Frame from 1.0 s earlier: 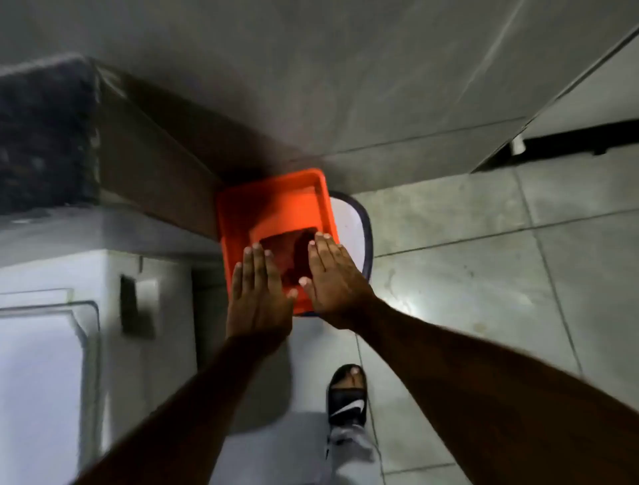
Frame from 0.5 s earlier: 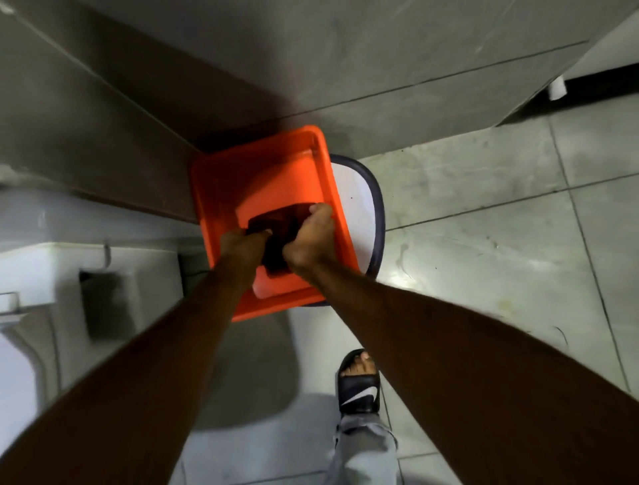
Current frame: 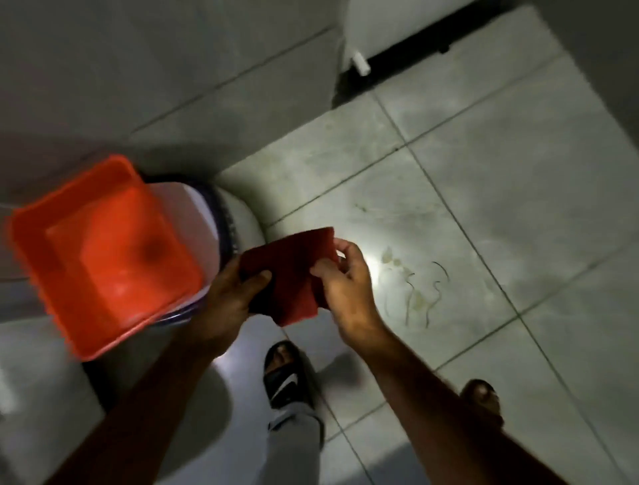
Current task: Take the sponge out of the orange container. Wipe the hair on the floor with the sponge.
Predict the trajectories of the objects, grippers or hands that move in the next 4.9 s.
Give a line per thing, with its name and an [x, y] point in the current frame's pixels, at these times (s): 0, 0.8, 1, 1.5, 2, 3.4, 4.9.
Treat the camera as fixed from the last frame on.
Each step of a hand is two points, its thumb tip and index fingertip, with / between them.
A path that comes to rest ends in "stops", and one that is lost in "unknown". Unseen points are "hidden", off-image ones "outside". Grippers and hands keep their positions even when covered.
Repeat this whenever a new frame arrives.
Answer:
dark red sponge: [291, 274] [443, 303] [447, 301] [436, 252] [406, 235] [410, 321] [441, 322]
left hand: [268, 275]/[271, 254] [358, 310]/[353, 260] [356, 308]/[349, 256] stops
right hand: [310, 264]/[322, 243] [444, 306]/[464, 291] [423, 306]/[440, 292] [411, 262]/[426, 243] [383, 249]/[393, 226] [413, 346]/[400, 319] [424, 329]/[431, 312]

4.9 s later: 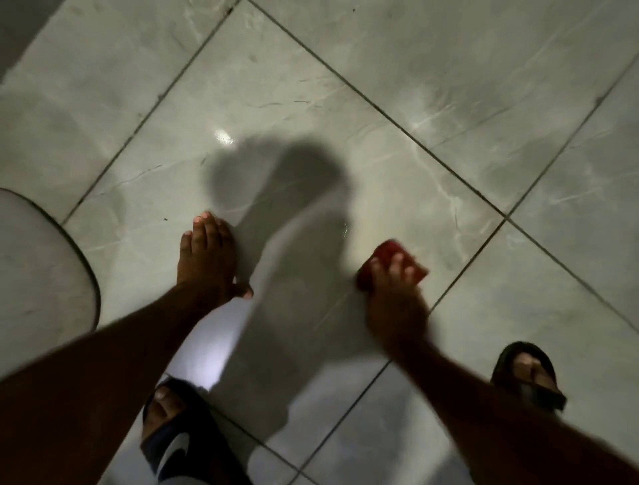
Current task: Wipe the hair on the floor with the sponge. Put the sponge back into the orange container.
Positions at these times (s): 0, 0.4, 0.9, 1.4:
dark red sponge: [391, 270] [262, 311] hidden outside
left hand: [254, 292]/[216, 216] [247, 307]/[248, 343] unknown
right hand: [370, 290]/[375, 259] [234, 321]/[266, 260] unknown

